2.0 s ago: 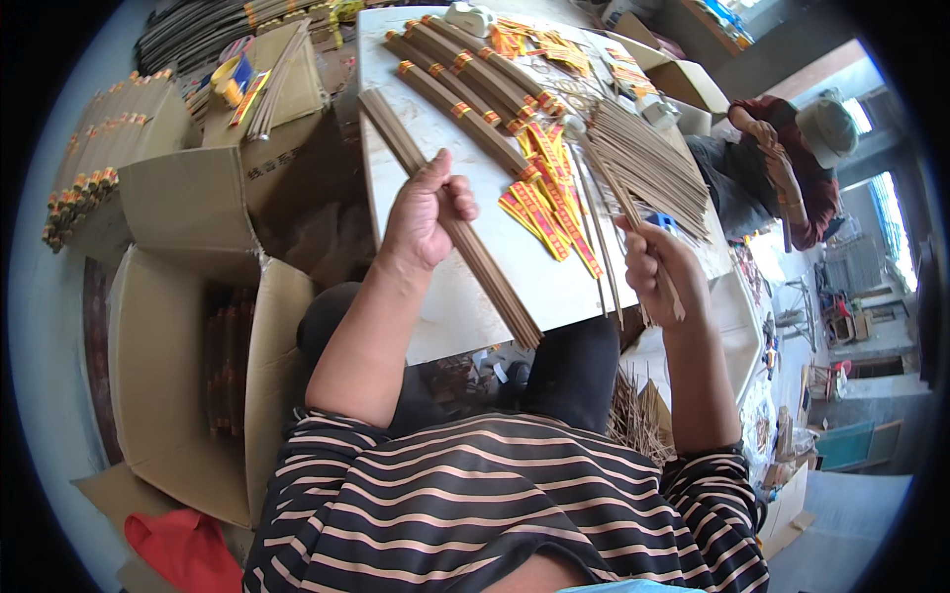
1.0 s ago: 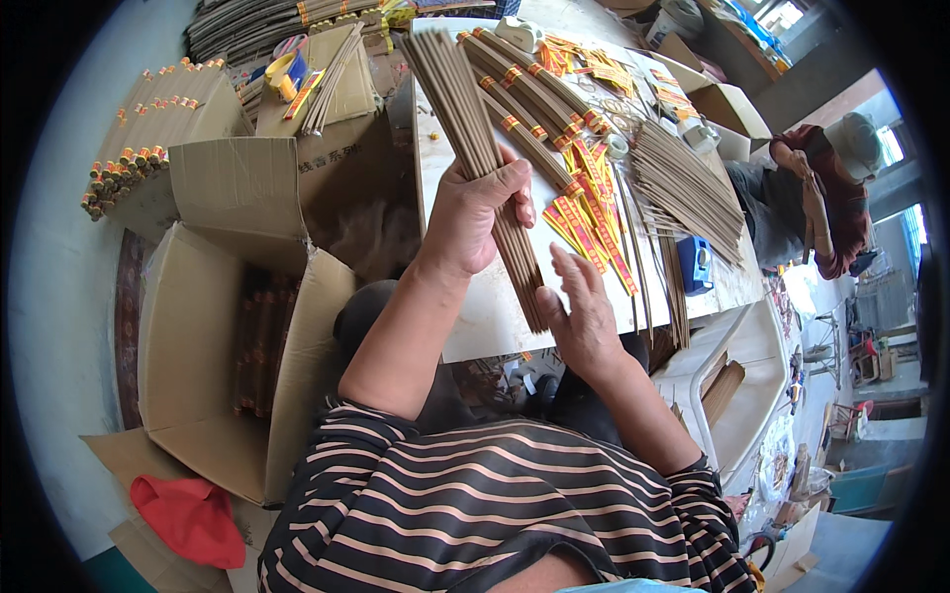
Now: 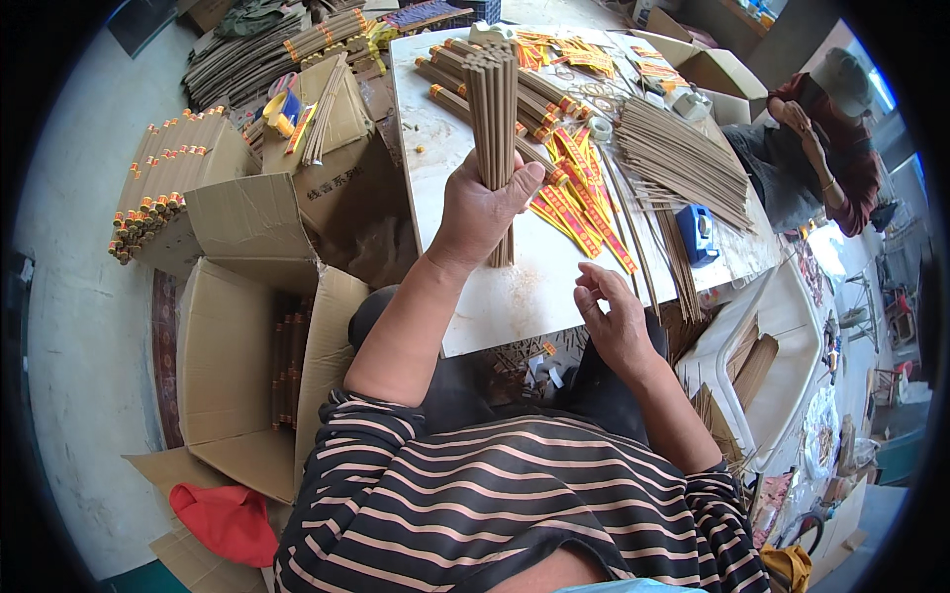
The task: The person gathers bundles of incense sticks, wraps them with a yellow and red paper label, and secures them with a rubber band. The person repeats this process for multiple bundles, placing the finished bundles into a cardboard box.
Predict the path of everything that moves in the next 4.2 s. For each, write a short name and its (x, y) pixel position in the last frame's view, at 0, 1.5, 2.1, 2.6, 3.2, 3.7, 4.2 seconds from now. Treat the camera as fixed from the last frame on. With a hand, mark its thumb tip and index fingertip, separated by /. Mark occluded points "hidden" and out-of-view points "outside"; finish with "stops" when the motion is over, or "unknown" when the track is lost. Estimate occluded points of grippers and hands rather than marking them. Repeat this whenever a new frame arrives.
large bundle of brown incense sticks: (496, 166) (482, 231) (482, 253) (480, 250) (464, 239) (480, 244) (482, 246)
left hand: (540, 171)/(525, 168) (486, 176)/(483, 198) (464, 166)/(462, 192) (465, 171)/(461, 203) (430, 165)/(434, 197) (451, 170)/(456, 196) (454, 169)/(459, 197)
right hand: (576, 294)/(583, 268) (503, 312)/(519, 310) (497, 332)/(511, 328) (499, 324)/(511, 324) (647, 269)/(652, 275) (653, 274)/(661, 278) (660, 266)/(663, 264)

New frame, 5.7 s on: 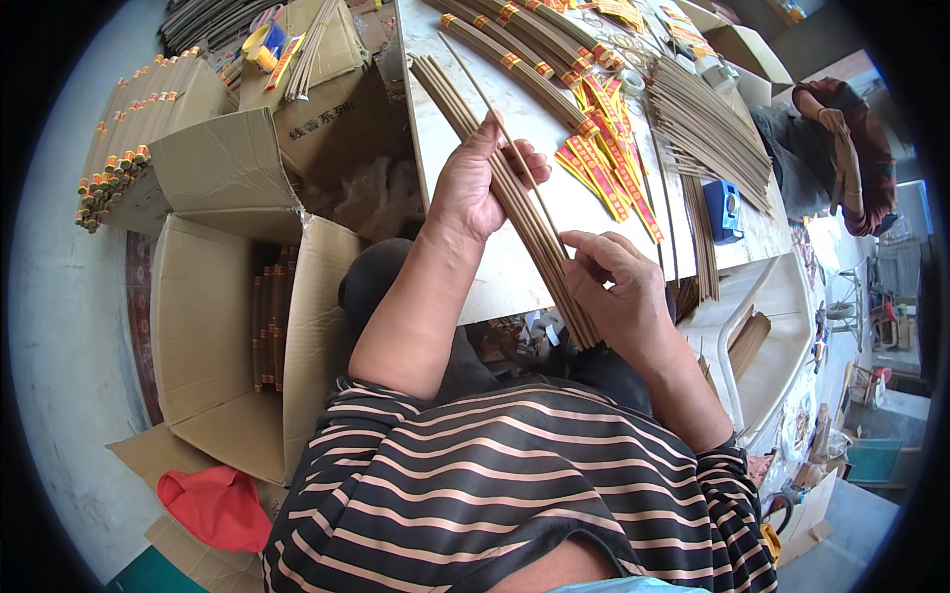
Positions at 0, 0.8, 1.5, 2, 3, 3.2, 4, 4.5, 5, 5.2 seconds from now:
large bundle of brown incense sticks: (511, 197) (508, 194) (507, 193) (503, 202) (509, 191) (487, 186) (509, 195) stops
single brown incense stick: (667, 205) (667, 205) (667, 205) (667, 205) (667, 205) (667, 205) (672, 195) (512, 164) hidden hidden
left hand: (488, 111)/(502, 139) (490, 109)/(498, 142) (496, 114)/(492, 143) (495, 113)/(491, 138) (504, 118)/(499, 162) (467, 106)/(469, 143) (480, 107)/(496, 144) stops
right hand: (572, 270)/(566, 239) (555, 262)/(549, 234) (550, 255)/(527, 255) (508, 287)/(528, 285) (524, 282)/(546, 281) (598, 239)/(598, 247) (680, 245)/(683, 235) (558, 261)/(554, 223) (551, 261)/(541, 222) (549, 264)/(539, 227)

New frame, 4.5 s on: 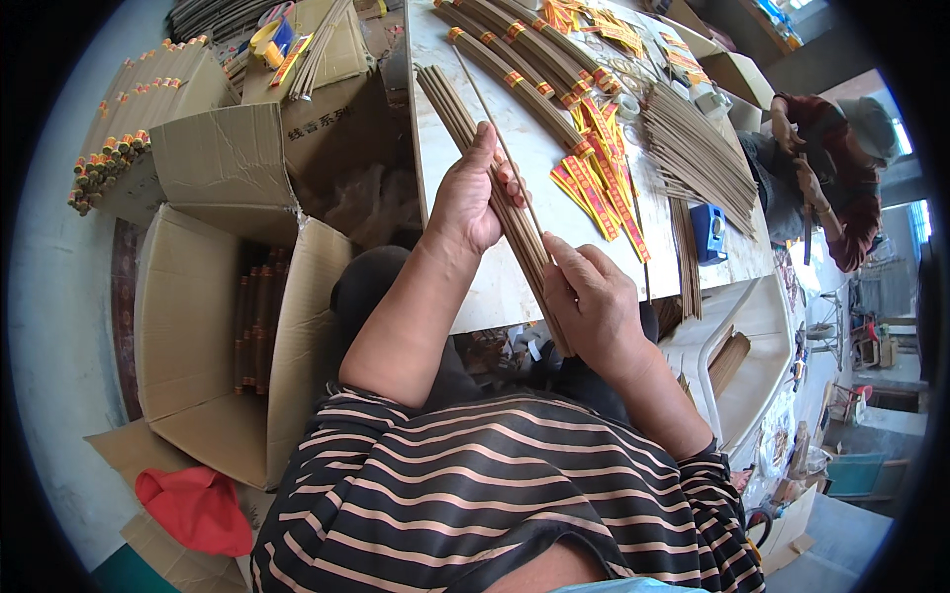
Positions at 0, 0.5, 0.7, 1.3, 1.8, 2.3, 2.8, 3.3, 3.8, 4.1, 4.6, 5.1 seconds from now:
large bundle of brown incense sticks: (505, 211) (505, 207) (506, 208) (506, 206) (485, 194) (471, 196) (496, 194) (601, 175) (609, 183) (596, 172) (585, 178) (586, 211)
left hand: (480, 121)/(495, 161) (481, 121)/(494, 161) (484, 121)/(496, 159) (512, 135)/(504, 162) (470, 108)/(475, 144) (447, 106)/(443, 145) (509, 83)/(483, 109) (698, 187)/(668, 188) (704, 187)/(678, 192) (678, 177)/(654, 185) (673, 170)/(653, 175) (692, 98)/(657, 146)
right hand: (553, 274)/(551, 238) (546, 273)/(539, 236) (544, 277)/(536, 241) (505, 291)/(505, 291) (518, 279)/(538, 280) (529, 285)/(545, 285) (526, 287)/(546, 278) (522, 228)/(525, 215) (533, 229)/(534, 231) (527, 232)/(529, 208) (524, 235)/(533, 217) (546, 296)/(560, 281)

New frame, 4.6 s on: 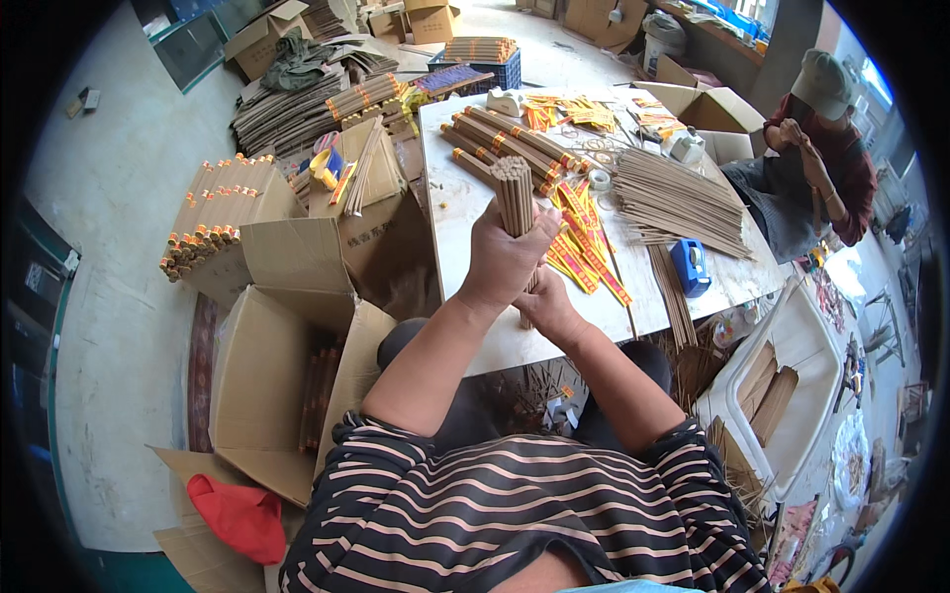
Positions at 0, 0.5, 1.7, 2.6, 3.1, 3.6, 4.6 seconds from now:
large bundle of brown incense sticks: (518, 237) (494, 252) (521, 253) (639, 356) (642, 344) (640, 344) (609, 355)
left hand: (555, 209)/(537, 218) (500, 164)/(486, 199) (560, 253)/(543, 263) (616, 371)/(616, 348) (619, 379)/(615, 362) (611, 378)/(609, 363) (590, 384)/(587, 358)
right hand: (498, 290)/(507, 277) (506, 323)/(521, 315) (507, 314)/(510, 301) (707, 302)/(705, 323) (671, 296)/(668, 319) (664, 305)/(662, 327) (642, 300)/(644, 325)

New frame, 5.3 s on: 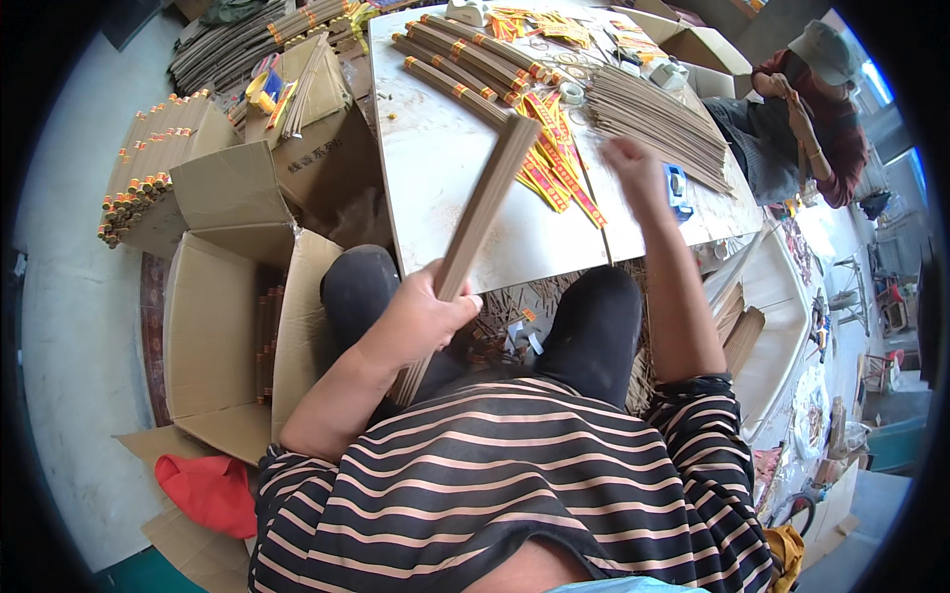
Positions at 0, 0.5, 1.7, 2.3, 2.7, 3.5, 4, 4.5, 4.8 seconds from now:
large bundle of brown incense sticks: (460, 259) (450, 253) (475, 263) (475, 259) (476, 255) (515, 291) (522, 294) (502, 251) (499, 253)
yellow and red paper label: hidden hidden hidden hidden (553, 189) (510, 298) (515, 301) (510, 229) (508, 228)
left hand: (480, 303)/(470, 298) (477, 289)/(467, 285) (500, 303)/(485, 296) (499, 296)/(486, 289) (499, 293)/(486, 289) (538, 321)/(528, 305) (542, 325)/(531, 309) (527, 275)/(535, 266) (530, 274)/(533, 266)
right hand: (608, 142)/(608, 139) (572, 186)/(579, 189) (578, 167)/(579, 180) (579, 176)/(583, 173) (555, 183)/(561, 179) (524, 303)/(530, 312) (518, 309)/(531, 321) (516, 237)/(531, 259) (515, 235)/(529, 255)

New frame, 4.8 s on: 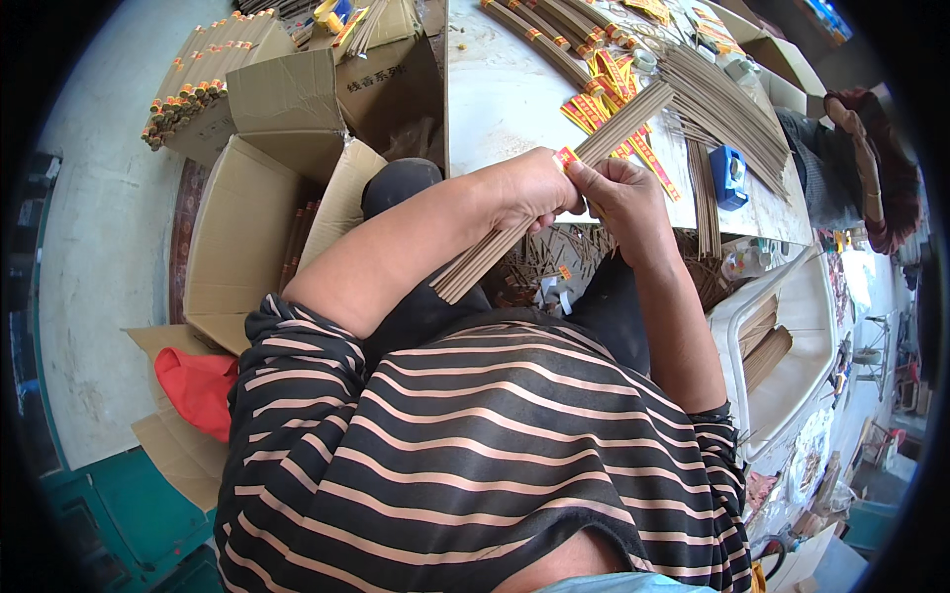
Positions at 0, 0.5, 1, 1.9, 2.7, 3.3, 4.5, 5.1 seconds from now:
large bundle of brown incense sticks: (552, 181) (545, 177) (539, 173) (561, 235) (580, 232) (582, 236) (584, 240) (614, 256)
yellow and red paper label: (566, 159) (567, 139) (561, 142) (560, 229) (577, 233) (572, 245) (585, 248) (589, 276)
left hand: (580, 209)/(584, 203) (578, 190)/(581, 185) (569, 193)/(570, 190) (566, 263)/(563, 241) (579, 235)/(584, 258) (567, 221)/(580, 259) (579, 243)/(580, 225) (591, 249)/(583, 214)
right hand: (572, 165)/(582, 190) (573, 141)/(581, 168) (568, 147)/(578, 175) (564, 232)/(577, 259) (577, 239)/(587, 263) (579, 249)/(581, 265) (581, 260)/(570, 264) (592, 284)/(574, 265)

